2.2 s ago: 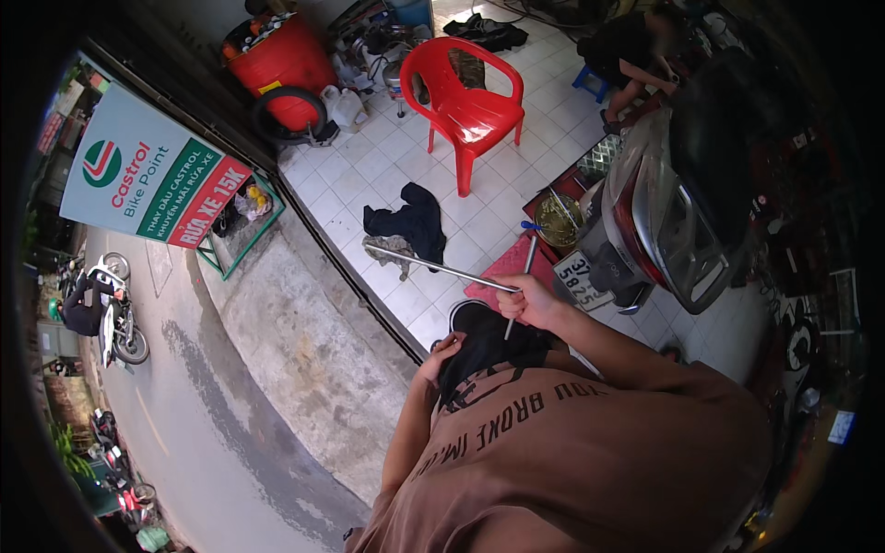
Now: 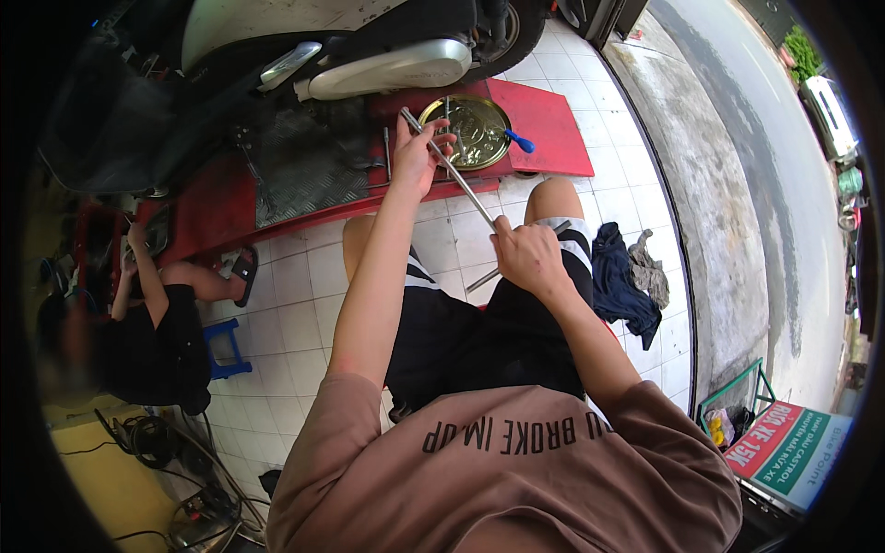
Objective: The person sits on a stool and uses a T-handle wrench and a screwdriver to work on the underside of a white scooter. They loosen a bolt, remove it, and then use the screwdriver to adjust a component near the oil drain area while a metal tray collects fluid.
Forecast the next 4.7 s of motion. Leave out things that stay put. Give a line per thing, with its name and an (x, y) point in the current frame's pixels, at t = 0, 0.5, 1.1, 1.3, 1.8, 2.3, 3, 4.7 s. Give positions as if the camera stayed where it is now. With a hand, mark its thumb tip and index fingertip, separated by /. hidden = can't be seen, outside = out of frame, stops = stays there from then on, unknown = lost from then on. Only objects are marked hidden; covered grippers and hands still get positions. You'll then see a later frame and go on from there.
large steel T-handle wrench: (459, 180) (512, 105) (500, 103) (501, 103) (499, 105) (495, 105) (497, 105) (502, 104)
left hand: (429, 123)/(417, 106) (503, 114)/(507, 108) (505, 135)/(505, 117) (506, 139)/(507, 120) (504, 141)/(506, 122) (494, 145)/(495, 128) (501, 196)/(492, 200) (531, 177)/(523, 195)
right hand: (497, 234)/(503, 237) (528, 137)/(520, 153) (523, 143)/(518, 162) (525, 146)/(521, 165) (524, 148)/(518, 167) (518, 150)/(517, 166) (522, 142)/(516, 155) (563, 125)/(570, 162)

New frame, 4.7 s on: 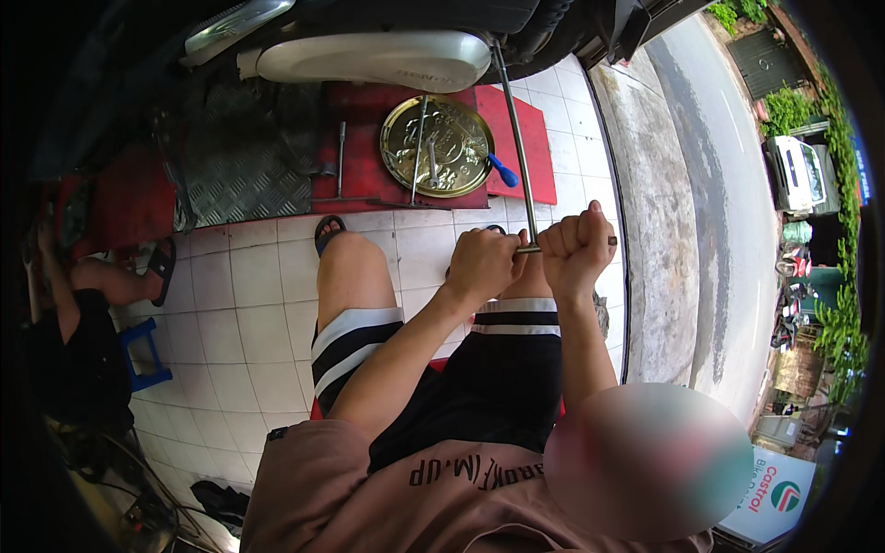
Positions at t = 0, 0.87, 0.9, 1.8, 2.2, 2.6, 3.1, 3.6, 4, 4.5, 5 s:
large steel T-handle wrench: (519, 145) (504, 140) (504, 138) (509, 151) (508, 143) (502, 140) (502, 142) (509, 140) (500, 140) stops
left hand: (528, 242)/(511, 258) (559, 219)/(570, 251) (554, 209)/(576, 243) (613, 288)/(604, 226) (465, 262)/(448, 221) (513, 271)/(462, 221) (548, 297)/(524, 234) (531, 294)/(508, 227) (529, 296)/(496, 224) (500, 285)/(449, 225) (527, 297)/(478, 239)
right hand: (596, 204)/(590, 247) (428, 250)/(455, 260) (424, 253)/(451, 260) (478, 191)/(466, 202) (517, 177)/(494, 196) (502, 164)/(486, 186) (492, 156)/(479, 176) (503, 152)/(491, 173) (495, 156)/(480, 170) stops

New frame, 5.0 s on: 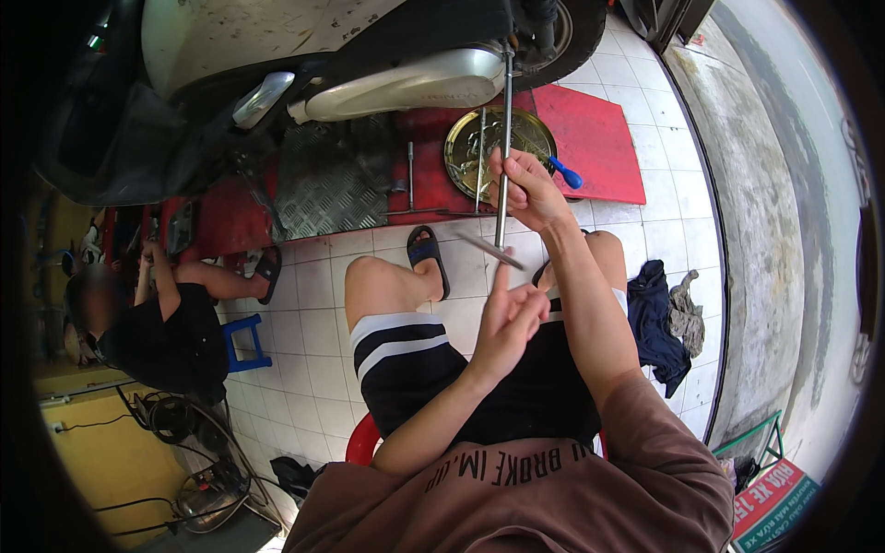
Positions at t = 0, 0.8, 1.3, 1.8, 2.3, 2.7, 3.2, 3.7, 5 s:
large steel T-handle wrench: (506, 149) (537, 144) (523, 151) (528, 146) (523, 148) (512, 153) (509, 153) (503, 154) (529, 145)
left hand: (548, 300)/(506, 243) (482, 97)/(482, 73) (499, 73)/(506, 54) (500, 269)/(504, 240) (455, 236)/(448, 217) (557, 295)/(544, 233) (523, 291)/(459, 243) (549, 309)/(492, 246) (443, 149)/(448, 134)
right hand: (510, 158)/(500, 175) (545, 144)/(540, 166) (531, 149)/(522, 170) (515, 147)/(510, 176) (536, 181)/(516, 194) (518, 174)/(504, 188) (515, 162)/(501, 179) (507, 159)/(493, 174) (543, 148)/(529, 167)

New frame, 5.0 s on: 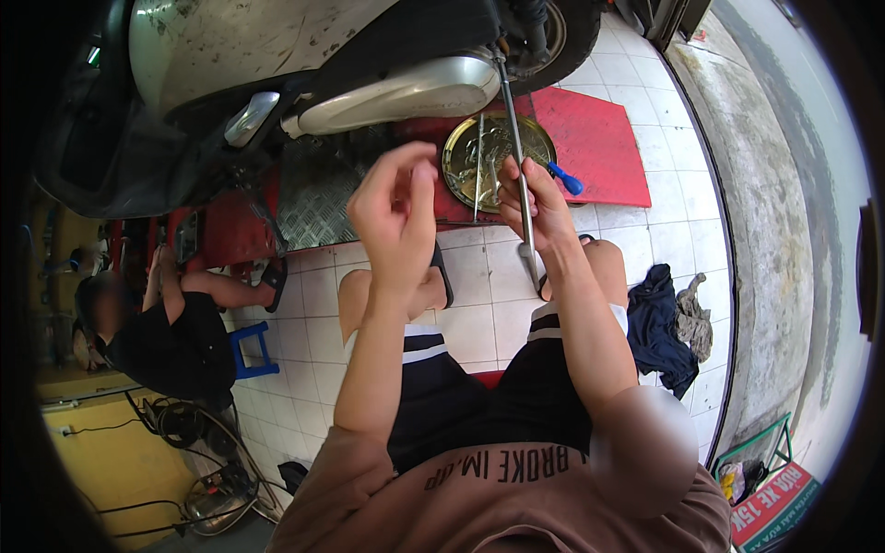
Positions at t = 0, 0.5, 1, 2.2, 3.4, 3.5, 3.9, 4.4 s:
large steel T-handle wrench: (517, 155) (590, 177) (594, 171) (563, 189) (570, 167) (571, 169) (562, 165) (531, 169)
slim steel T-handle wrench: (478, 166) (478, 166) (478, 166) (478, 166) (474, 162) (474, 160) (425, 173) (409, 172)
left hand: (423, 166)/(429, 149) (504, 65)/(490, 65) (483, 190)/(476, 198) (488, 280)/(486, 250) (482, 211)/(475, 208) (487, 207)/(478, 207) (442, 203)/(431, 208) (415, 210)/(409, 214)
right hand: (531, 157)/(518, 178) (601, 154)/(585, 169) (602, 143)/(589, 152) (563, 159)/(559, 171) (573, 156)/(567, 167) (573, 156)/(567, 166) (562, 153)/(556, 163) (533, 163)/(526, 173)

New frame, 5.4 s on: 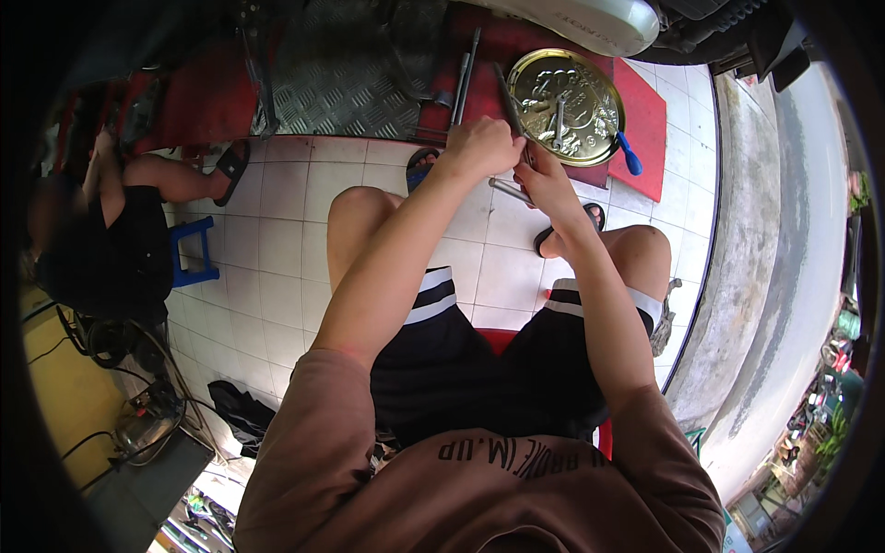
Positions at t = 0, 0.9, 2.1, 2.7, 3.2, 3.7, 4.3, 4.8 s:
large steel T-handle wrench: (513, 122) (487, 91) (478, 87) (487, 86) (474, 67) stops
slim steel T-handle wrench: (467, 80) (468, 75) (460, 81) (466, 80) (379, 90) (345, 95) stops
blue-handled screwdriver: (622, 141) (622, 141) (622, 141) (622, 141) (622, 141) (622, 141) (607, 147) (657, 162)
left hand: (522, 144)/(496, 147) (463, 114)/(448, 113) (457, 139)/(454, 132) (466, 139)/(455, 130) (369, 167)/(352, 178) (359, 146)/(349, 152) (527, 100)/(518, 96) (518, 91)/(508, 95)
right hand: (514, 162)/(511, 147) (491, 115)/(492, 109) (507, 177)/(509, 144) (495, 149)/(497, 142) (512, 154)/(512, 156) (502, 163)/(525, 147) (600, 153)/(610, 152) (647, 176)/(647, 194)

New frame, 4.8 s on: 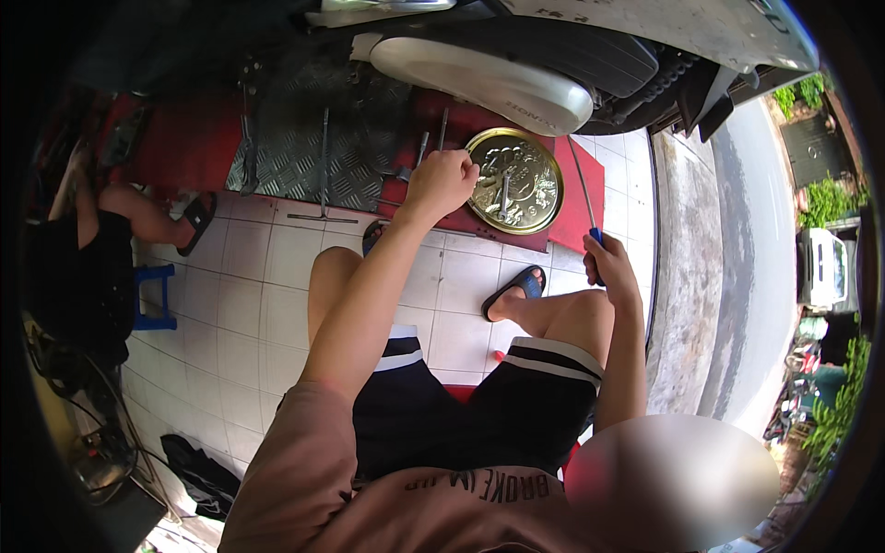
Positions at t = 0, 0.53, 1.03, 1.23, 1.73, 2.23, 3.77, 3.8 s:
blue-handled screwdriver: (593, 227) (517, 212) (502, 171) (497, 168) (486, 162) (463, 156) (402, 137) (401, 139)
left hand: (475, 171)/(466, 174) (456, 162)/(445, 175) (448, 162)/(440, 173) (451, 165)/(443, 175) (453, 169)/(445, 177) (453, 176)/(445, 184) (432, 227)/(393, 205) (434, 226)/(391, 206)
right hand: (585, 239)/(585, 255) (522, 221)/(499, 229) (508, 180)/(483, 186) (504, 180)/(479, 186) (499, 170)/(472, 175) (469, 157)/(444, 168) (432, 127)/(405, 128) (433, 137)/(404, 130)

